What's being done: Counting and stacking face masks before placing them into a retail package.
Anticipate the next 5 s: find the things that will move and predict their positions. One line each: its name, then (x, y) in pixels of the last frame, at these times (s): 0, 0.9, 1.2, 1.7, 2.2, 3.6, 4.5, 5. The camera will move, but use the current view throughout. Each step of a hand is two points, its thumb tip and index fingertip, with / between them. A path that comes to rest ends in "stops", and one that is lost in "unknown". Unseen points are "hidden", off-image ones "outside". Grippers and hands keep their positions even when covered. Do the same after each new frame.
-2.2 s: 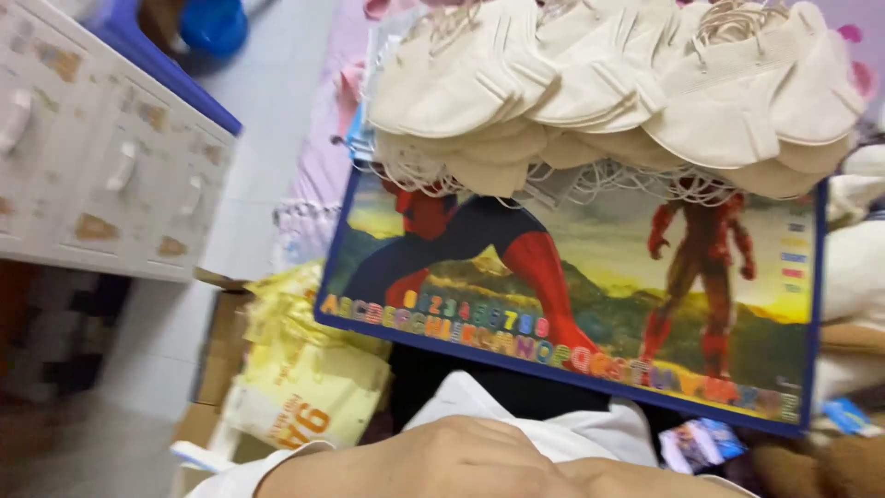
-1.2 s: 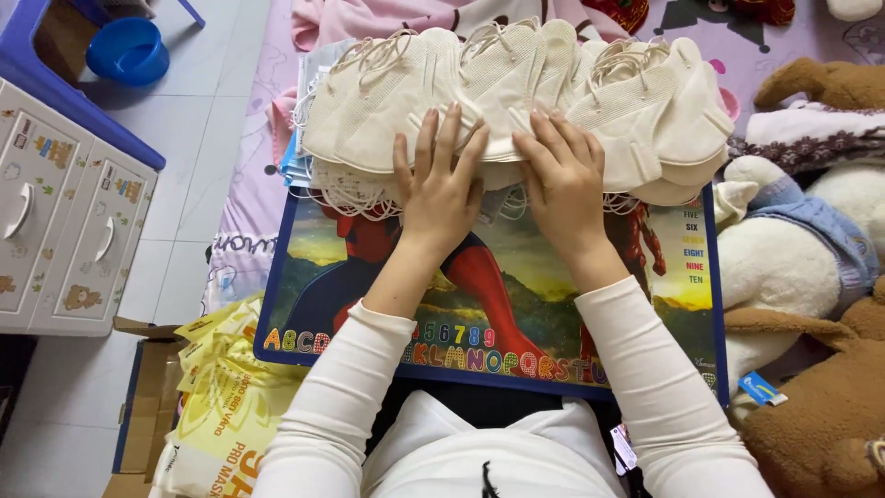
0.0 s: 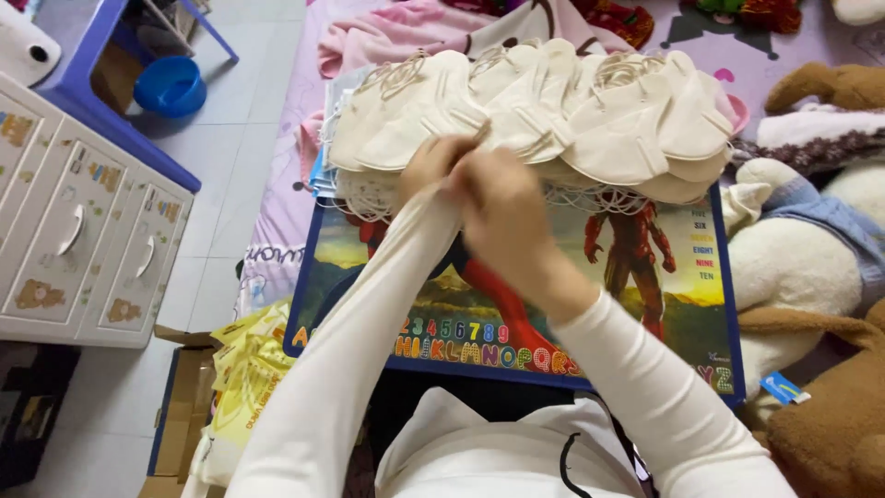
stack of cream face masks: (512, 102) (512, 102) (519, 123) (576, 216) (480, 252) (479, 257) (503, 252) (516, 249)
left hand: (470, 158)/(469, 140) (540, 305)/(542, 300) (537, 347)/(542, 338) (517, 332)/(526, 320) (465, 277)/(432, 235) (439, 267)/(443, 256) (487, 269)/(503, 247) (494, 270)/(514, 289)
right hand: (451, 178)/(456, 184) (505, 175)/(507, 161) (536, 175)/(524, 138) (630, 235)/(632, 243) (569, 233)/(559, 212) (516, 276)/(533, 227) (549, 245)/(532, 236) (557, 261)/(562, 237)

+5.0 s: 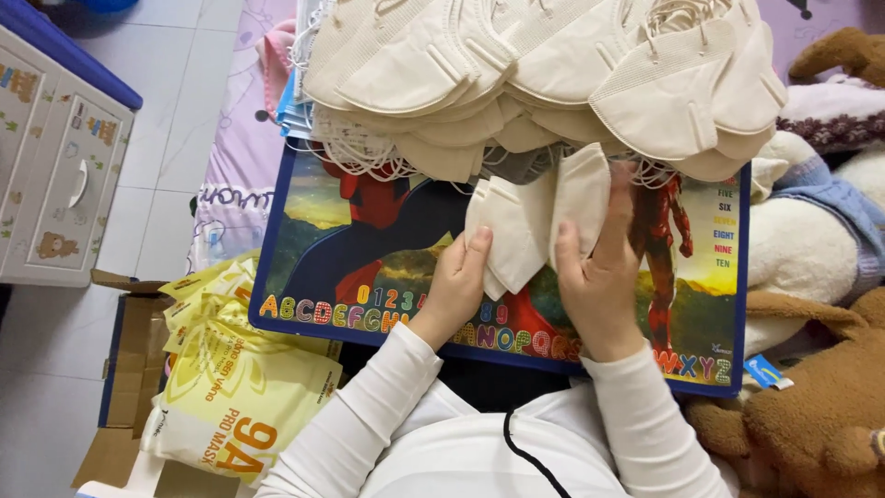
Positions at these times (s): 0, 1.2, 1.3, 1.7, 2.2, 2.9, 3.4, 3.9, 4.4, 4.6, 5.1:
stack of cream face masks: (532, 224) (510, 223) (510, 222) (508, 231) (525, 232) (512, 229) (526, 226) (528, 237) stops
cream folded face mask: (664, 100) (664, 100) (664, 100) (664, 100) (720, 129) (549, 201) hidden hidden hidden hidden hidden
few cream folded face masks: (750, 80) (750, 80) (750, 80) (750, 80) (750, 80) (750, 80) (750, 80) (735, 70) (736, 52) (690, 67) (751, 61)
left hand: (485, 229)/(506, 250) (484, 233)/(491, 221) (487, 236)/(493, 212) (489, 235)/(498, 210) (482, 237)/(501, 221) (492, 233)/(501, 222) (476, 227)/(492, 223) (476, 230)/(493, 217) stops
right hand: (560, 223)/(568, 196) (507, 247)/(534, 173) (509, 244)/(523, 197) (522, 238)/(533, 165) (778, 174)/(786, 152) (503, 209)/(519, 198) (493, 271)/(484, 244) (727, 147)/(740, 85) (758, 90)/(755, 86) (649, 142)/(683, 83) (792, 102)/(790, 98)

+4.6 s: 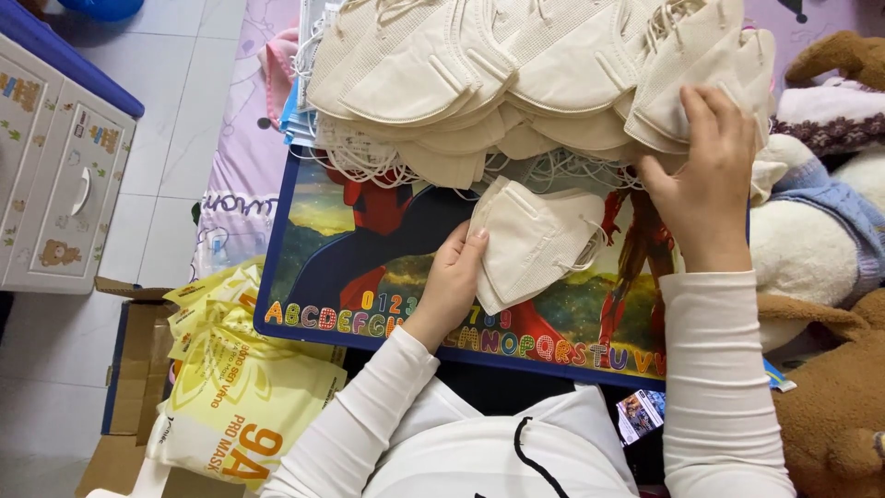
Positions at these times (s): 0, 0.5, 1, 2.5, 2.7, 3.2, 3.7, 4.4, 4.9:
stack of cream face masks: (532, 241) (532, 240) (525, 239) (501, 234) (513, 229) (492, 227) (496, 225) (499, 225) (507, 227)
few cream folded face masks: (691, 76) (751, 71) (627, 262) (539, 210) (591, 278) (517, 223) hidden hidden hidden
left hand: (480, 235)/(497, 221) (481, 235)/(498, 221) (475, 233)/(490, 216) (488, 241)/(494, 219) (483, 240)/(495, 221) (488, 242)/(482, 209) (522, 257)/(486, 200) stops
right hand: (651, 149)/(685, 92) (791, 111)/(789, 107) (733, 292)/(696, 250) (540, 243)/(543, 205) (627, 300)/(608, 273) (512, 212)/(529, 185) (509, 251)/(516, 206) (523, 253)/(527, 202) (541, 243)/(534, 197)

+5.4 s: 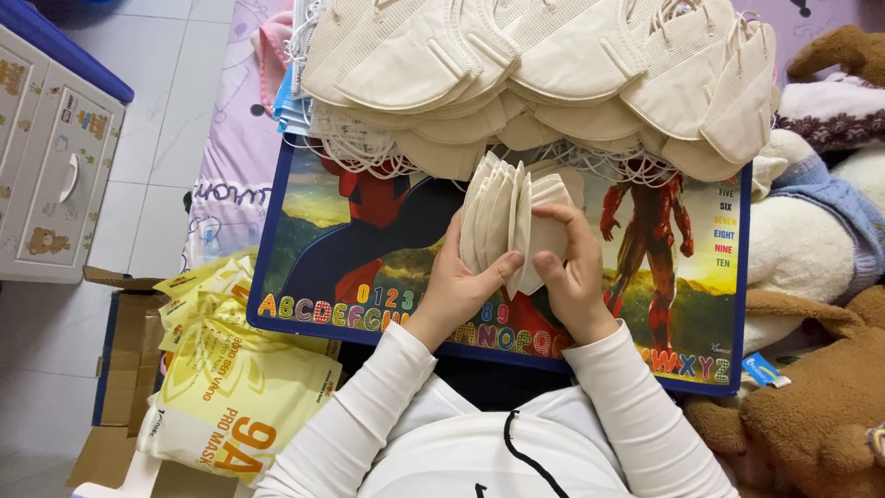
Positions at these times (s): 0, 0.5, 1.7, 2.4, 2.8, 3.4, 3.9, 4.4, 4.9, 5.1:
stack of cream face masks: (514, 221) (518, 222) (523, 222) (524, 219) (522, 220) (529, 220) (528, 222) (539, 224) (513, 221) (506, 211)
left hand: (530, 259)/(491, 193) (495, 242)/(483, 196) (489, 249)/(487, 201) (513, 261)/(493, 201) (483, 246)/(486, 202) (484, 246)/(498, 200) (506, 259)/(496, 205) (487, 256)/(515, 224) (468, 239)/(482, 211) (496, 257)/(498, 215)
right hand: (533, 248)/(532, 206) (552, 236)/(541, 202) (528, 240)/(557, 198) (507, 261)/(543, 203) (541, 239)/(551, 197) (544, 234)/(563, 184) (515, 254)/(551, 189) (506, 264)/(550, 195) (538, 255)/(555, 190) (511, 255)/(534, 196)

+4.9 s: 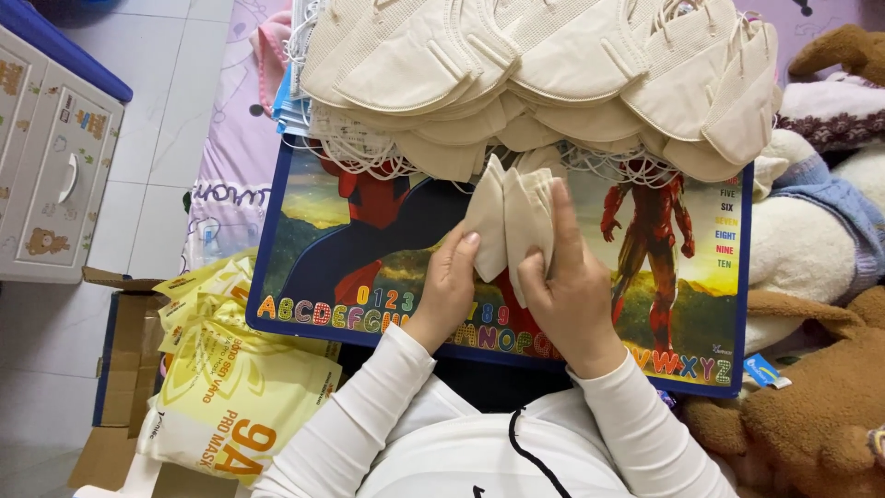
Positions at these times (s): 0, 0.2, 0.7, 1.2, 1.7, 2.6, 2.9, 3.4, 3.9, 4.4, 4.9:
stack of cream face masks: (514, 221) (508, 211) (517, 217) (521, 219) (509, 212) (517, 212) (534, 217) (547, 193) (537, 189) (508, 208) (514, 210)
cream folded face mask: (741, 97) (741, 97) (736, 100) (752, 198) (532, 223) hidden hidden hidden hidden hidden hidden
left hand: (469, 239)/(483, 211) (498, 257)/(499, 215) (496, 247)/(498, 221) (501, 250)/(503, 219) (500, 246)/(503, 217) (483, 239)/(489, 211) (484, 248)/(492, 209) (505, 225)/(506, 163) (504, 213)/(487, 168) (489, 221)/(493, 195) (508, 246)/(498, 194)
right hand: (540, 255)/(558, 190) (513, 255)/(536, 196) (707, 153)/(750, 106) (857, 196)/(830, 188) (504, 255)/(479, 263) (539, 245)/(523, 229) (578, 196)/(637, 149) (597, 202)/(615, 180) (537, 216)/(581, 171) (506, 235)/(529, 191) (510, 231)/(539, 188)

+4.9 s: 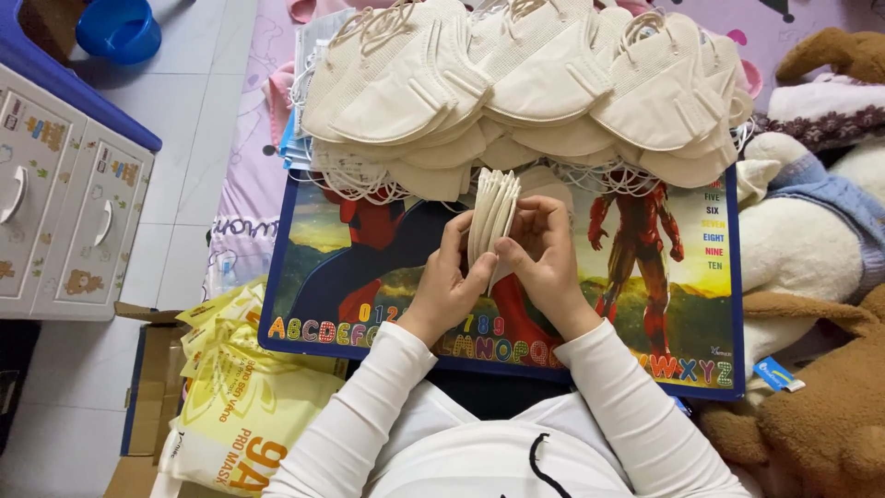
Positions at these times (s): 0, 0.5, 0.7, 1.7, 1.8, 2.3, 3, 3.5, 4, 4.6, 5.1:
right hand: (495, 241)/(521, 200) (532, 231)/(533, 195) (516, 233)/(514, 209) (538, 233)/(532, 198) (530, 234)/(519, 205) (515, 239)/(533, 200) (490, 248)/(523, 201) (491, 248)/(527, 203) (531, 231)/(529, 192) (515, 238)/(534, 193) (498, 244)/(515, 213)

